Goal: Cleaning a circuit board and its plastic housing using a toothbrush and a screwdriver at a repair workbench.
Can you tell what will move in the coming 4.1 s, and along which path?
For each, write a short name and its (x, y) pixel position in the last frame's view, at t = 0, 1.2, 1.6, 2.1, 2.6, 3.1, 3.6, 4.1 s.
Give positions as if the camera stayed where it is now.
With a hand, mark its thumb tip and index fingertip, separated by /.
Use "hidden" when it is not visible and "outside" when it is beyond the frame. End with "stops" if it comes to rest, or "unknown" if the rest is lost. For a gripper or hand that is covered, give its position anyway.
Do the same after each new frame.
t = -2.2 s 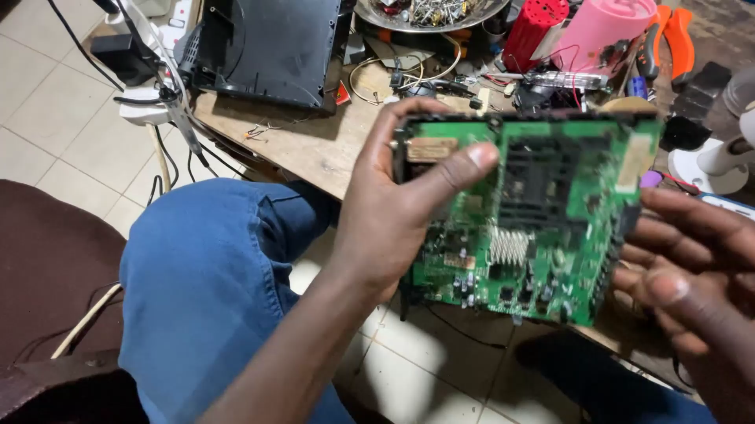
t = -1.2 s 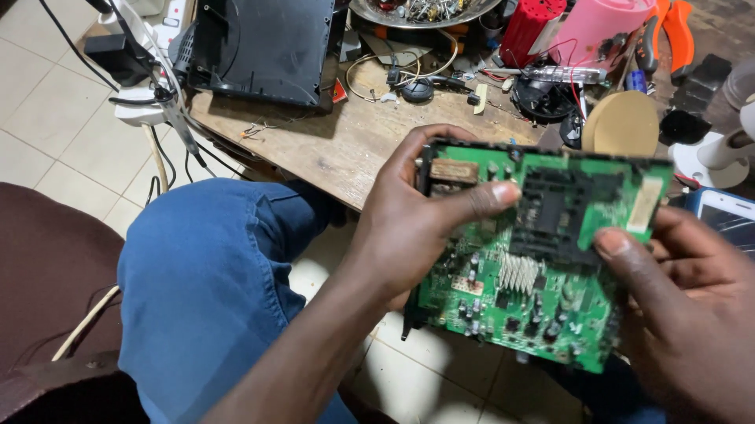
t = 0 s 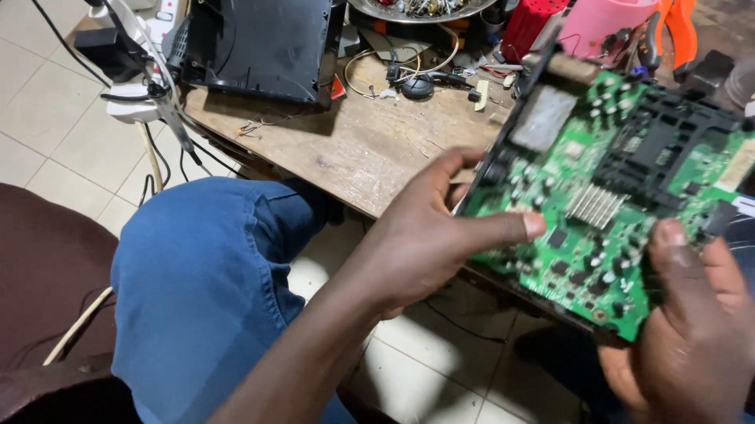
green circuit board on black perforated base: (608, 191) (594, 165) (589, 164) (602, 172) (588, 186) (580, 189) (579, 192) (586, 198)
left hand: (537, 226)/(511, 162) (471, 214)/(455, 139) (475, 213)/(469, 162) (483, 221)/(491, 175) (484, 210)/(453, 155) (487, 208)/(443, 157) (490, 208)/(449, 158) (494, 207)/(441, 157)
right hand: (668, 221)/(656, 202) (584, 290)/(646, 292) (574, 275)/(628, 298) (664, 258)/(680, 238) (622, 251)/(647, 236) (602, 256)/(619, 251) (593, 257)/(613, 243) (605, 267)/(644, 226)

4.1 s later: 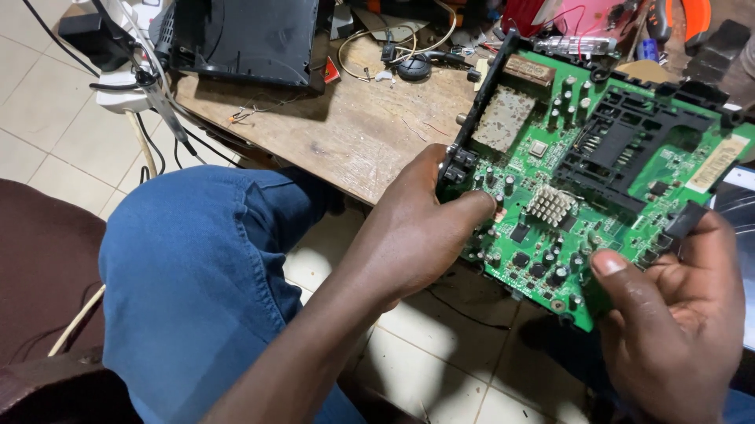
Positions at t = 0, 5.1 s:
black plastic housing cover: (250, 38) (441, 406)
left hand: (490, 191)/(436, 141) outside/(540, 361)

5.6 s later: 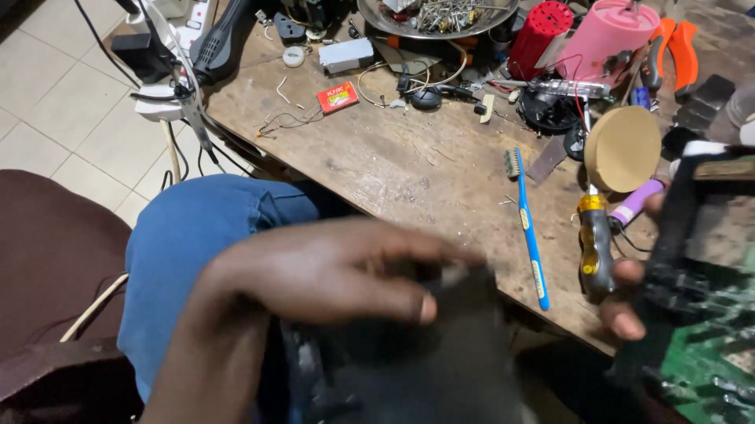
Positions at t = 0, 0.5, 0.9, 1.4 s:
green circuit board on black perforated base: hidden (630, 323) (514, 341) (488, 354)
black plastic housing cover: (407, 353) (424, 346) (372, 347) (358, 342)
left hand: (431, 312)/(485, 265) (450, 268)/(470, 237) (455, 256)/(475, 250) (461, 261)/(478, 240)

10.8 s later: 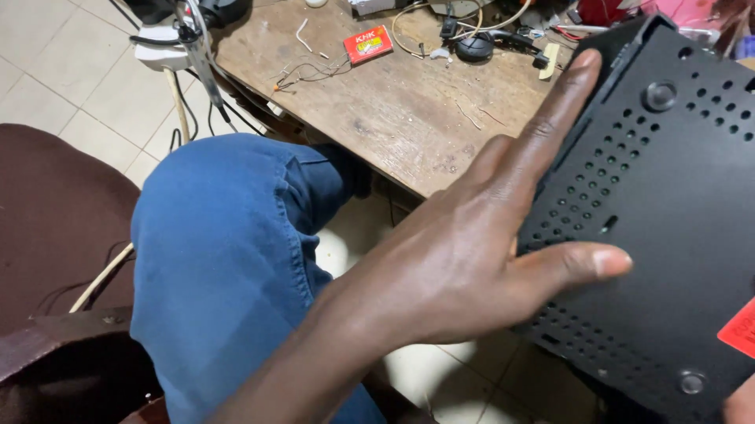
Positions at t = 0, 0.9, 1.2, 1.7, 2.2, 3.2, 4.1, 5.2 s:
green circuit board on black perforated base: (667, 224) (662, 225) (627, 184) (628, 185) (661, 181) (708, 169) (716, 189) (513, 59)
black plastic housing cover: (608, 59) hidden hidden hidden hidden hidden hidden (564, 137)
left hand: (623, 265)/(588, 72) (613, 214)/(549, 66) (568, 166)/(512, 54) (568, 157)/(516, 54) (626, 210)/(514, 52) (628, 292)/(556, 72) (641, 265)/(589, 83) (487, 102)/(367, 26)

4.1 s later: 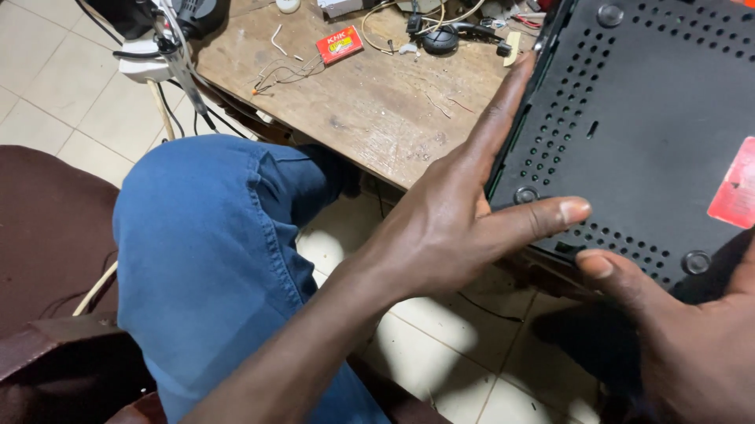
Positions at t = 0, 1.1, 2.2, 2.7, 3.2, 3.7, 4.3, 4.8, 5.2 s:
green circuit board on black perforated base: (649, 141) (453, 34) outside outside outside outside (438, 68) (433, 86) (438, 108)
black plastic housing cover: hidden (508, 105) (367, 37) (416, 53) (428, 51) hidden hidden hidden hidden
clear-handled tester screwdriver: (616, 13) (616, 13) (616, 13) (626, 20) (648, 96) (679, 203) (632, 254) (618, 261) (602, 243)
left hand: (573, 212)/(523, 50) (423, 72)/(321, 14) (270, 32)/(314, 36) (300, 39)/(268, 97) (316, 40)/(282, 74) (431, 94)/(378, 60) (453, 159)/(412, 145) (450, 164)/(396, 166) (451, 170)/(401, 171)
right hand: (588, 241)/(696, 185) (644, 218)/(650, 200) (663, 119)/(658, 107) (661, 23)/(671, 8) unknown

